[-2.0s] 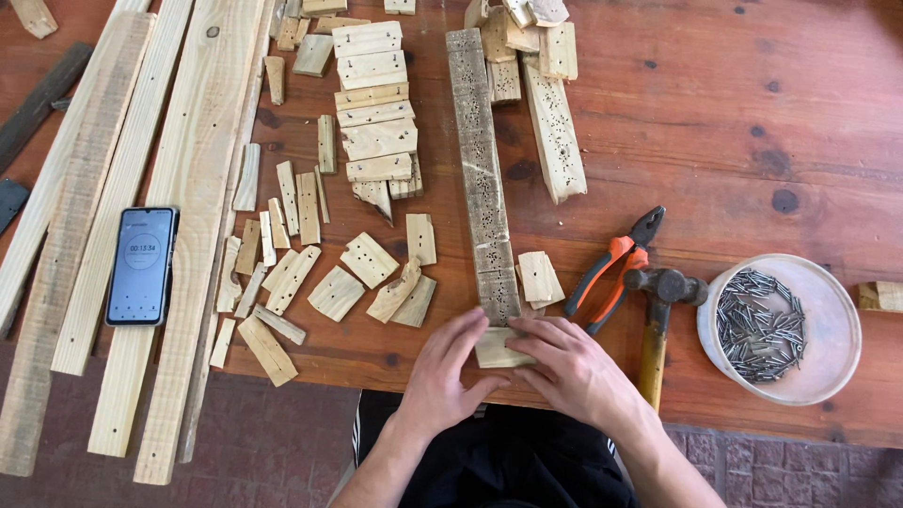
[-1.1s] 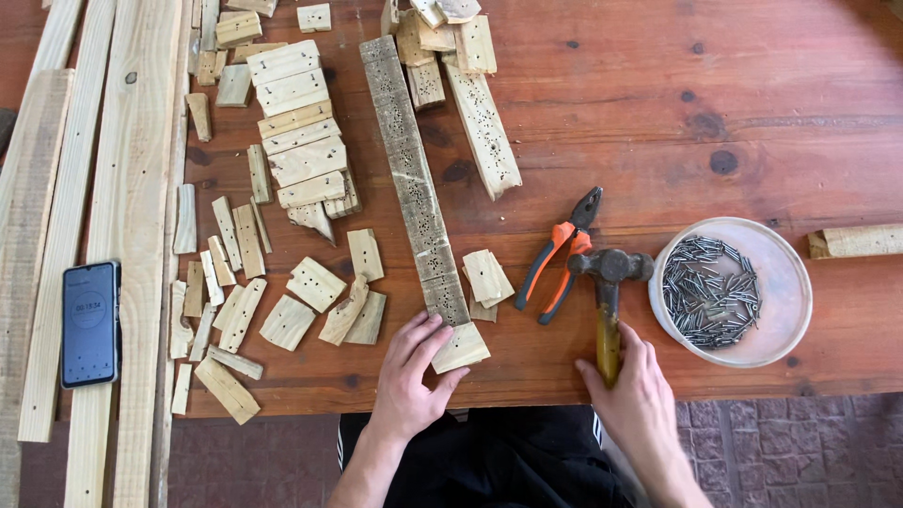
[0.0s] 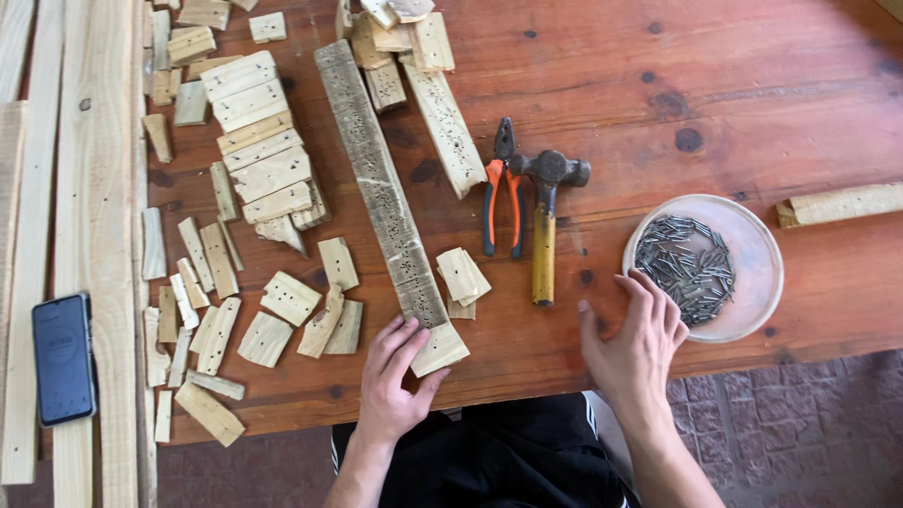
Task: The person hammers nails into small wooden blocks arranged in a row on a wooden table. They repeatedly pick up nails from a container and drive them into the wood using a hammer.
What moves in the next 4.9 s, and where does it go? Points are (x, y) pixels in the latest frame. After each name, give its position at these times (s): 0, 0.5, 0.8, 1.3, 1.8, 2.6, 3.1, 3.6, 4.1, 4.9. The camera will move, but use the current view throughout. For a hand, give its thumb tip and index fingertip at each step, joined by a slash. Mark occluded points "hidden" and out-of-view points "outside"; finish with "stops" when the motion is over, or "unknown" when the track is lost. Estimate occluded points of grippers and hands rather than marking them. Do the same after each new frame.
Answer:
round plastic container of nails: (704, 268) (641, 289) (629, 295) (594, 305) stops
right hand: (584, 309)/(622, 275) (525, 338)/(552, 302) (547, 353)/(576, 313) (519, 362)/(524, 326) (573, 313)/(577, 296) (567, 309)/(573, 309) (575, 322)/(577, 319) (557, 345)/(558, 326) (565, 320)/(558, 317) (439, 349)/(439, 346)

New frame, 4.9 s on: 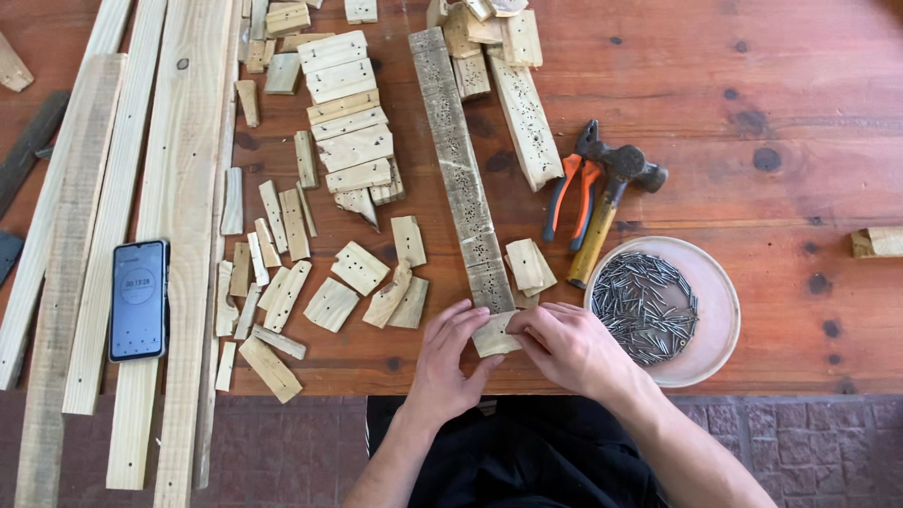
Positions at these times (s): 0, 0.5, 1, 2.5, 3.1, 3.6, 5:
hammer with yellow handle: (610, 202) (610, 202) (610, 202) (629, 168) (591, 357) (564, 371) (554, 364)
left hand: (503, 355)/(490, 317) (503, 357)/(492, 322) (500, 348)/(498, 320) (521, 349)/(503, 327) (520, 350)/(500, 328) (517, 350)/(498, 329) (509, 350)/(497, 334)
right hand: (517, 332)/(519, 328) (514, 333)/(513, 331) (510, 334)/(502, 332) (636, 168)/(647, 150) (574, 366)/(596, 380) (543, 381)/(559, 378) (538, 382)/(543, 366)

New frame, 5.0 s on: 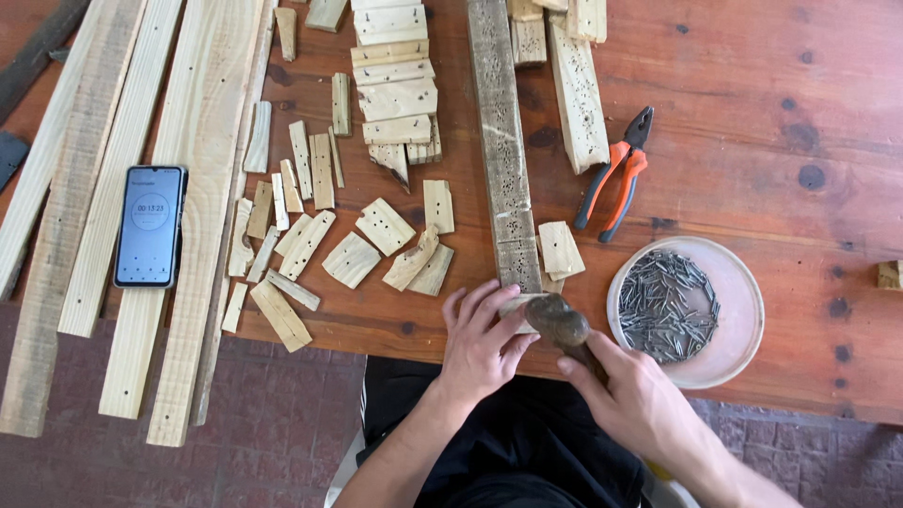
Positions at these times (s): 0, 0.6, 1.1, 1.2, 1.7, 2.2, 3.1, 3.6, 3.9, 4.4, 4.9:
hammer with yellow handle: (580, 353) (671, 367) (631, 357) (637, 354) (637, 345) (620, 337) (617, 322) (615, 330) (611, 332) (609, 332) (603, 347)
round plastic container of nails: (686, 312) (686, 312) (686, 312) (686, 312) (686, 312) (686, 312) (686, 312) (686, 312) (686, 312) (686, 312) (740, 309)
small pale wooden block: (518, 313) (532, 313) (531, 315) (533, 313) (537, 316) (533, 345) stops
narrow pale wooden block: (556, 247) (556, 247) (556, 247) (556, 247) (556, 247) (556, 247) (527, 311) (525, 311) (523, 310) (527, 300) (533, 302)
left hand: (538, 332)/(529, 315) (537, 336)/(496, 282) (533, 341)/(505, 267) (533, 343)/(507, 272) (547, 345)/(535, 295) (542, 314)/(546, 279) (558, 330)/(514, 292) (530, 311)/(515, 291) (529, 303)/(511, 293) (527, 305)/(517, 292) (526, 314)/(531, 296)
right hand: (566, 368)/(571, 352) (642, 386)/(645, 405) (610, 367)/(640, 386) (615, 362)/(643, 386) (620, 361)/(624, 373) (602, 354)/(624, 319) (600, 347)/(628, 311) (599, 347)/(626, 317) (597, 346)/(625, 317) (596, 345)/(626, 316) (656, 329)/(674, 303)

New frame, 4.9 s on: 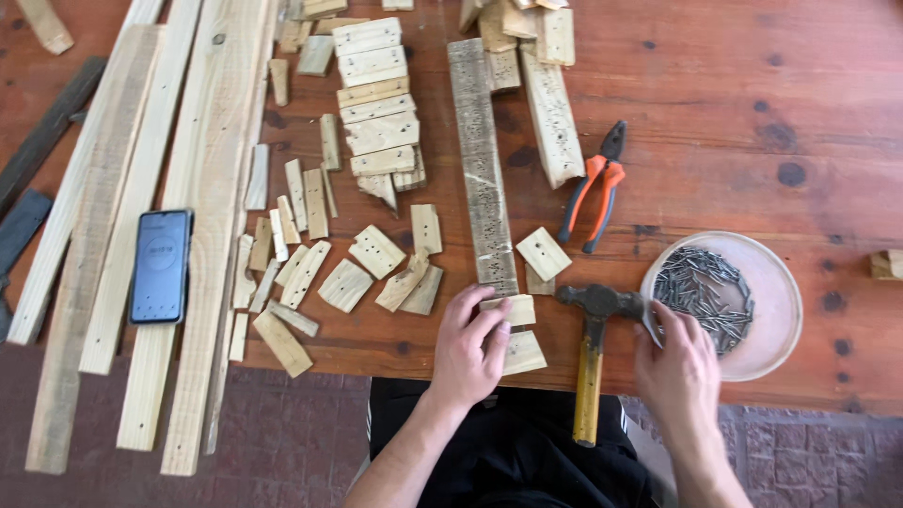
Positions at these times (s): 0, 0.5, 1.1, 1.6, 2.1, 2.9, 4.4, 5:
hammer with yellow handle: (591, 350) (591, 350) (591, 350) (591, 350) (591, 350) (591, 350) (580, 333) (566, 354)
round plastic container of nails: (721, 305) (670, 304) (679, 309) stops
left hand: (504, 323)/(509, 305) (501, 323)/(513, 302) (498, 324)/(507, 305) (499, 324)/(506, 312) (502, 321)/(510, 310) (505, 324)/(506, 310) (497, 319)/(491, 325) (497, 320)/(499, 325)
right hand: (640, 330)/(656, 303) (604, 324)/(613, 291) (663, 306)/(665, 292) (637, 294)/(632, 281) (630, 287)/(628, 291) (514, 311)/(519, 311) (581, 350)/(592, 322) (560, 372)/(561, 325)

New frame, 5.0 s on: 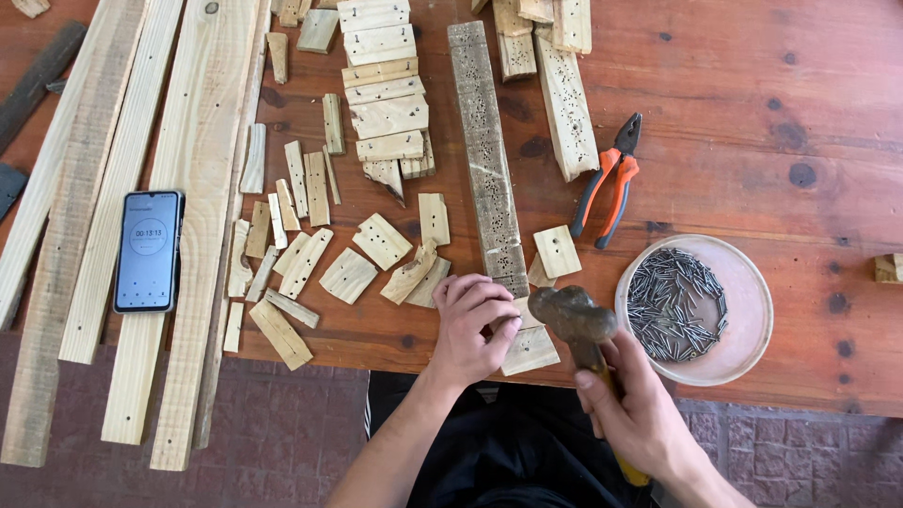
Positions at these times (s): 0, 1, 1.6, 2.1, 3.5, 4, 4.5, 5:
hammer with yellow handle: (588, 356) (575, 358) (571, 360) (568, 358) (566, 366) (564, 369) (573, 368) (556, 371)
narrow pale wooden block: (523, 312) (519, 318) (517, 320) (506, 318) (519, 307) (517, 308) (518, 314) (509, 316)
left hand: (516, 319)/(517, 323) (514, 317)/(514, 321) (516, 320)/(510, 324) (513, 342)/(508, 296) (526, 380)/(520, 322) (526, 379)/(519, 325) (524, 382)/(521, 327) (525, 386)/(501, 301)
right hand: (582, 374)/(582, 325) (569, 374)/(573, 319) (565, 380)/(575, 320) (562, 378)/(571, 316) (560, 388)/(570, 329) (560, 389)/(569, 333) (566, 381)/(571, 330) (562, 388)/(554, 351)

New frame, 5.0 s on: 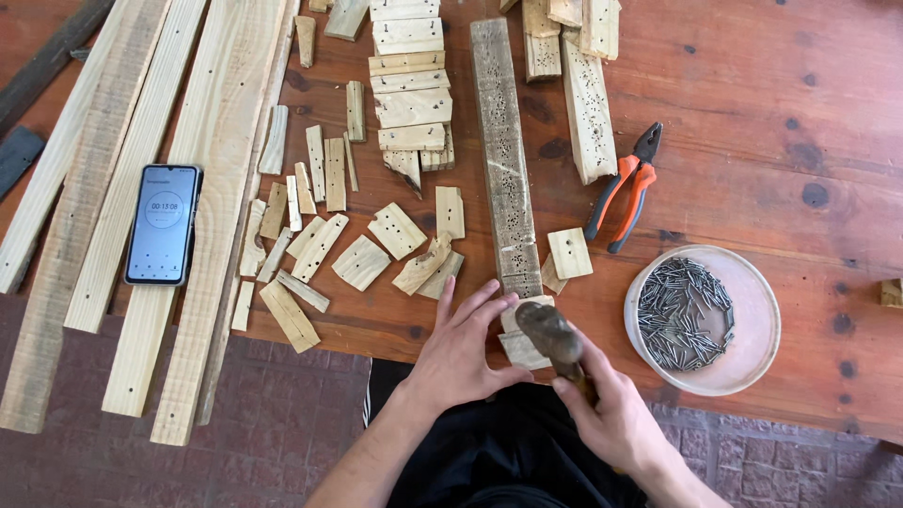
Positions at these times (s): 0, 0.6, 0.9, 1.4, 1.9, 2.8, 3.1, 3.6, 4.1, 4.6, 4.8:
hammer with yellow handle: (569, 368) (616, 367) (617, 352) (626, 335) (605, 341) stops
round plastic container of nails: (703, 320) (703, 320) (703, 320) (703, 320) (703, 320) (727, 331) (694, 317) stops
narrow pale wooden block: (522, 312) (542, 306) (573, 326) stops
pale wooden block with holes: (570, 253) (570, 253) (570, 253) (586, 247) (531, 268) (534, 296) (533, 298) (535, 307) (534, 320) stops
left hand: (533, 382)/(514, 297) (538, 365)/(542, 313) (567, 301)/(567, 277) (597, 267)/(575, 228) (544, 288)/(517, 268) (530, 309)/(527, 304) (530, 312)/(525, 309) (533, 313)/(529, 317) (528, 329)/(526, 330) stops
right hand: (572, 386)/(566, 349) (604, 390)/(623, 334) (605, 385)/(615, 334) (610, 367)/(619, 321) (584, 364)/(610, 320) (662, 353)/(667, 315) (632, 343)/(636, 304) (656, 308)/(648, 291) (647, 307)/(643, 306) (636, 315)/(636, 315) (643, 311)/(648, 308)

